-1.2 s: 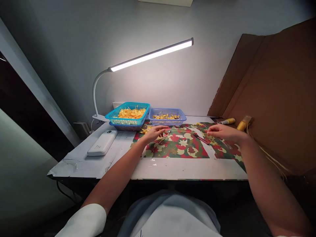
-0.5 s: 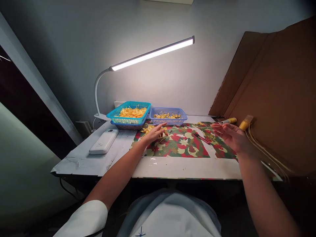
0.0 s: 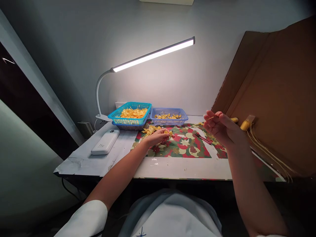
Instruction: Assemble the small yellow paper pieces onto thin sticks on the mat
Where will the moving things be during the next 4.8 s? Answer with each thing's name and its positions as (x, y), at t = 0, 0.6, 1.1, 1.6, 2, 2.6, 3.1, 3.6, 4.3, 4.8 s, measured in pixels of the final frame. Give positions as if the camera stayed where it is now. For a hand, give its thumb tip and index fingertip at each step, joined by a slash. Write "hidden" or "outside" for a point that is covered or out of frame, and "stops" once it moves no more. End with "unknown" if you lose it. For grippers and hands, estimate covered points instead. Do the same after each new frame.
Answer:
small yellow paper flower: (169, 134) (174, 136) (176, 137) (176, 139) (175, 138) (176, 140) (177, 141) (178, 144) (178, 147) (177, 144)
thin stick: (213, 112) (212, 94) (213, 96) (212, 104) (212, 111) (211, 120) (209, 119) (209, 114) (204, 110) (206, 103)
left hand: (171, 134)/(169, 135) (174, 135)/(172, 139) (175, 137)/(175, 137) (178, 141)/(176, 138) (178, 140)/(175, 138) (178, 143)/(175, 139) (177, 141)/(177, 140) (178, 146)/(176, 142) (180, 145)/(177, 146) (178, 142)/(176, 143)
right hand: (219, 114)/(215, 116) (210, 93)/(210, 97) (210, 99)/(211, 99) (210, 102)/(211, 103) (223, 102)/(225, 106) (218, 103)/(218, 108) (215, 102)/(217, 104) (212, 99)/(213, 100) (211, 94)/(213, 95) (209, 91)/(210, 95)

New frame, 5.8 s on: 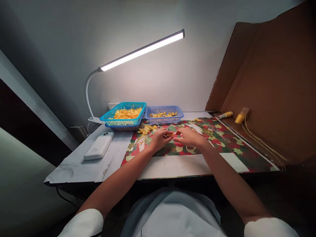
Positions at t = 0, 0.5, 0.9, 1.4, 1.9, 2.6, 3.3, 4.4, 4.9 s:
small yellow paper flower: (171, 136) (172, 135) (168, 130) (165, 127) (165, 126) (166, 129) (170, 135) (163, 132) (152, 127)
thin stick: hidden hidden hidden hidden (178, 126) (168, 132) hidden hidden hidden
left hand: (173, 137)/(174, 135) (175, 138)/(173, 133) (168, 131)/(168, 128) (162, 127)/(164, 125) (162, 127)/(164, 124) (165, 129)/(166, 128) (172, 138)/(170, 137) (163, 134)/(163, 134) (151, 127)/(151, 127)
right hand: (174, 138)/(177, 138) (174, 137)/(177, 140) (174, 140)/(178, 142) (182, 145)/(185, 148) (182, 130)/(182, 130) (169, 133)/(172, 139) (172, 133)/(174, 138) (176, 130)/(178, 135) (201, 119)/(201, 122)

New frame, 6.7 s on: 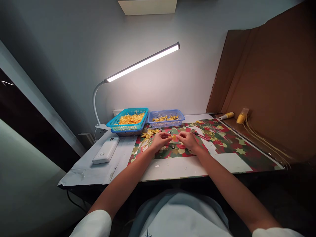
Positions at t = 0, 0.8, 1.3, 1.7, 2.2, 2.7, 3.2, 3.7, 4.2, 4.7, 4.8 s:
right hand: (176, 136)/(181, 141) (176, 139)/(179, 143) (176, 140)/(178, 143) (175, 138)/(181, 142) (175, 139)/(181, 143) (174, 139)/(180, 143) (174, 139)/(180, 143) (173, 138)/(177, 143) (174, 136)/(175, 141) (174, 138)/(175, 135) (173, 139)/(175, 136)

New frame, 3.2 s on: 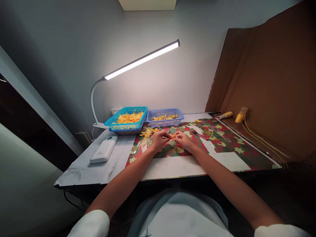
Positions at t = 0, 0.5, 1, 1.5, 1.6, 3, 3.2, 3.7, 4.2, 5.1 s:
right hand: (173, 138)/(179, 142) (172, 137)/(176, 142) (173, 136)/(174, 140) (173, 137)/(174, 134) (172, 138)/(174, 135) (174, 137)/(175, 140) (174, 136)/(177, 141) (176, 136)/(179, 140) (175, 136)/(179, 141) (172, 134)/(174, 138)

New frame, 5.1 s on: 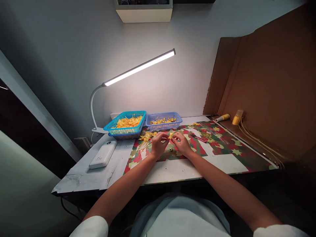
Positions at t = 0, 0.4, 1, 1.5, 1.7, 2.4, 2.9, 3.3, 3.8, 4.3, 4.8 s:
right hand: (171, 138)/(173, 141) (171, 138)/(171, 142) (172, 138)/(171, 142) (172, 138)/(171, 141) (172, 139)/(171, 142) (176, 133)/(175, 135) (174, 136)/(175, 138) stops

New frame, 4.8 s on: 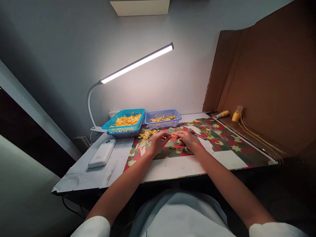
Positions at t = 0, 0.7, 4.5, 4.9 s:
small yellow paper flower: (173, 135) (174, 138) (184, 163) (185, 156)
red thread snips: (199, 136) (199, 136) hidden (184, 124)
left hand: (172, 138)/(171, 137) (171, 139)/(173, 138) (181, 163)/(179, 165) (181, 152)/(176, 150)
right hand: (174, 133)/(173, 136) (178, 127)/(178, 129) unknown

